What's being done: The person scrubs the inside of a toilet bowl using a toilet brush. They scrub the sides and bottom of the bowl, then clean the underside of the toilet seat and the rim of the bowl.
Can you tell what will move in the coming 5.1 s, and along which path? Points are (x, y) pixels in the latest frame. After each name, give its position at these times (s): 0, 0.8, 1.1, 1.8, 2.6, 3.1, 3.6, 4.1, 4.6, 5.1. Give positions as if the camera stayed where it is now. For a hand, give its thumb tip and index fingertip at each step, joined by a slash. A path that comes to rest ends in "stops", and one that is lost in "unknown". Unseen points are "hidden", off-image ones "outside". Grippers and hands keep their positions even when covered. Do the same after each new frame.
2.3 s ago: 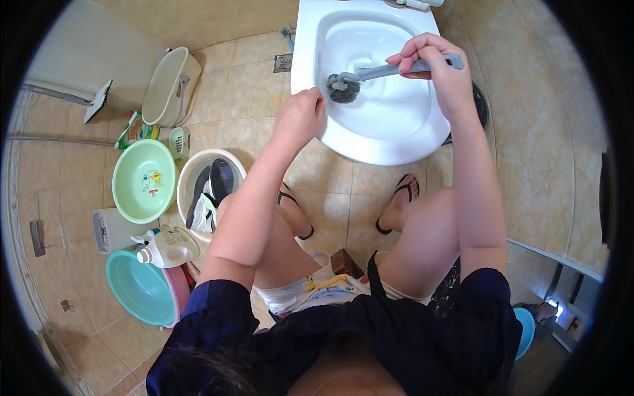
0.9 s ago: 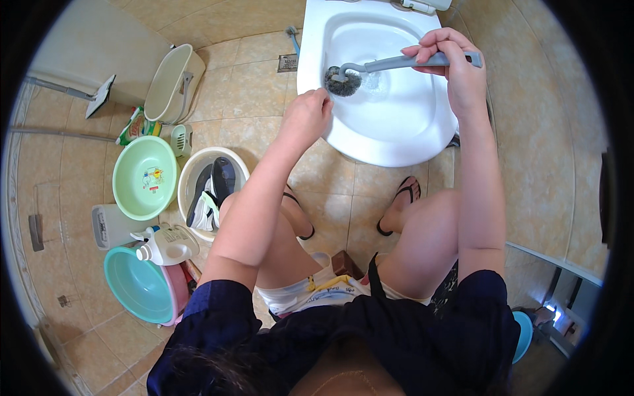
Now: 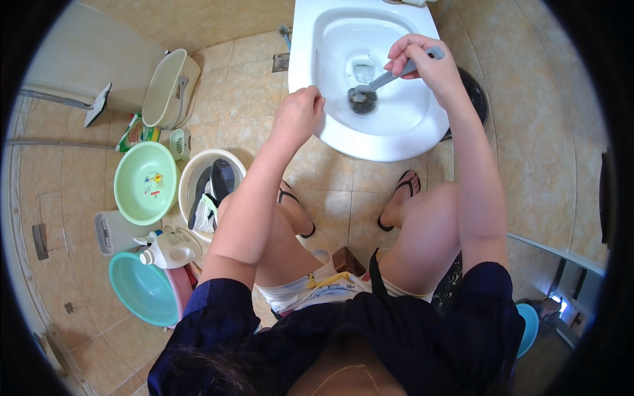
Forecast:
gray toilet brush: (388, 77) (377, 76) (371, 75) (376, 67) (373, 60) (370, 64) (376, 67) (374, 50) (369, 43) (367, 57)
right hand: (406, 49)/(390, 54) (388, 63)/(378, 69) (370, 76)/(363, 81) (406, 48)/(391, 50) (408, 42)/(391, 43) (397, 48)/(383, 51) (394, 55)/(382, 58) (405, 40)/(391, 38) (393, 41)/(379, 40) (386, 46)/(372, 50)

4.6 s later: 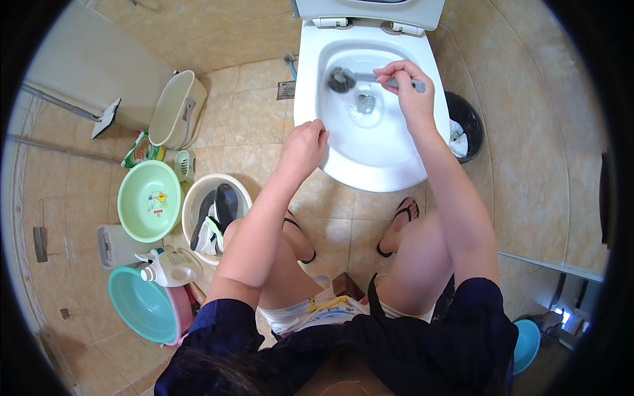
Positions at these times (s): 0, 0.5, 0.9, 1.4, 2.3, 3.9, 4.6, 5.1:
gray toilet brush: (371, 77) (369, 90) (372, 99) (371, 100) (373, 100) (382, 105) (390, 96) (386, 92)
right hand: (394, 74)/(381, 73) (387, 80)/(374, 84) (388, 88)/(377, 92) (381, 93)/(371, 97) (399, 81)/(383, 82) (416, 76)/(396, 76) (412, 70)/(406, 69) (402, 57)/(398, 64)

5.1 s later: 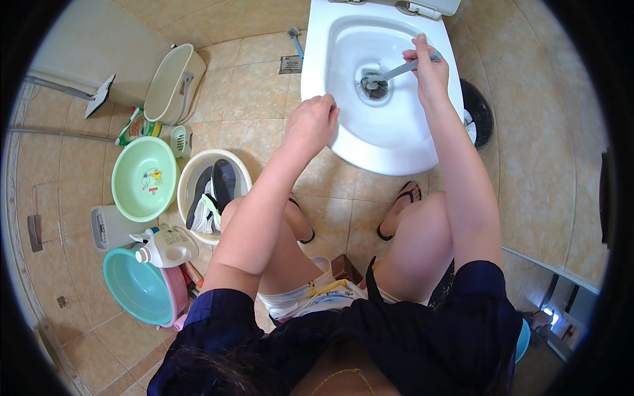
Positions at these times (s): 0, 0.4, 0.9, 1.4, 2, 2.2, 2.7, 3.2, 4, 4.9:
gray toilet brush: (397, 71) (392, 75) (373, 83) (422, 99) (416, 93) (415, 94) (417, 93) (378, 81) (427, 97) (391, 86)
right hand: (418, 38)/(412, 45) (409, 51)/(397, 48) (369, 76)/(363, 77) (467, 42)/(442, 51) (449, 53)/(435, 67) (451, 52)/(440, 66) (447, 43)/(427, 57) (379, 80)/(375, 83) (443, 54)/(425, 53) (398, 75)/(391, 74)

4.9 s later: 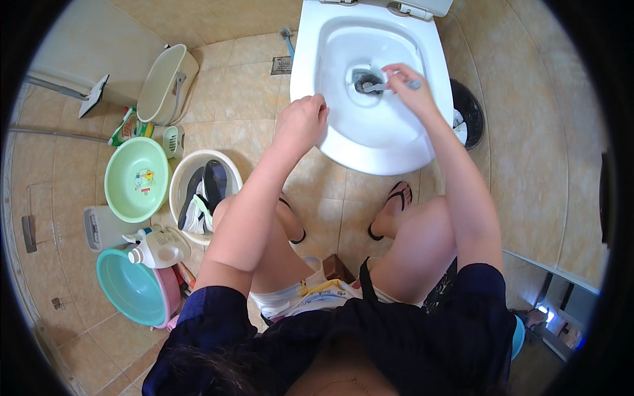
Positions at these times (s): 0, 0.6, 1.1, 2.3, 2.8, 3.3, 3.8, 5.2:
gray toilet brush: (382, 86) (412, 86) (415, 76) (394, 86) (448, 68) (430, 52) (420, 52) (432, 57)
left hand: (324, 110)/(319, 110) (325, 112)/(320, 112) (327, 115)/(321, 115) (331, 116)/(326, 116) (337, 112)/(331, 112) (342, 113)/(337, 113) (341, 113)/(335, 113) (338, 112)/(331, 114)
right hand: (389, 75)/(383, 74) (411, 103)/(405, 98) (417, 98)/(414, 88) (424, 120)/(421, 110) (455, 111)/(456, 92) (427, 91)/(434, 73) (423, 90)/(427, 72) (428, 93)/(430, 79)

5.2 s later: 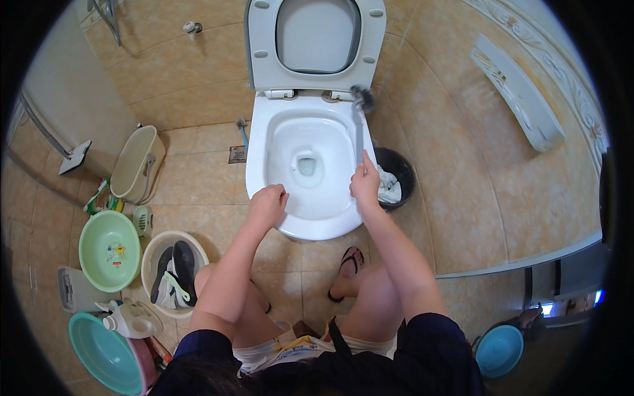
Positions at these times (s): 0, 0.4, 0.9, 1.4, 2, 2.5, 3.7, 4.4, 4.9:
gray toilet brush: (360, 135) (366, 130) (365, 122) (369, 124) (364, 124) (354, 128) (321, 133) (312, 132) (348, 130)
right hand: (358, 166)/(360, 154) (364, 163)/(366, 151) (366, 156)/(369, 142) (370, 157)/(373, 143) (365, 158)/(367, 143) (361, 160)/(363, 145) (330, 161)/(330, 146) (324, 161)/(323, 147) (351, 161)/(351, 150)

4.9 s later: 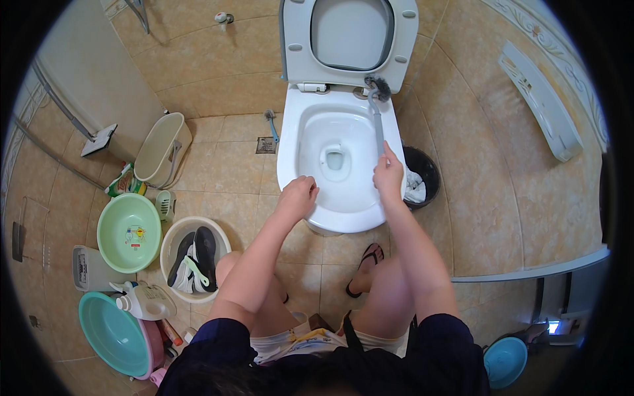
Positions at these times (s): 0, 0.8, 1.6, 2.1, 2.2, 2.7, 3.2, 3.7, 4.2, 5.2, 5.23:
gray toilet brush: (378, 127) (369, 126) (383, 131) (355, 172) (351, 175) (370, 163) (369, 145) (390, 21) (388, 22) (356, 18) (362, 18)
right hand: (380, 157)/(381, 147) (374, 155)/(373, 143) (394, 159)/(391, 148) (368, 183)/(364, 184) (363, 186)/(360, 189) (390, 189)/(384, 182) (392, 179)/(385, 165) (399, 58)/(399, 39) (402, 61)/(402, 43) (386, 55)/(375, 35) (392, 55)/(381, 35)

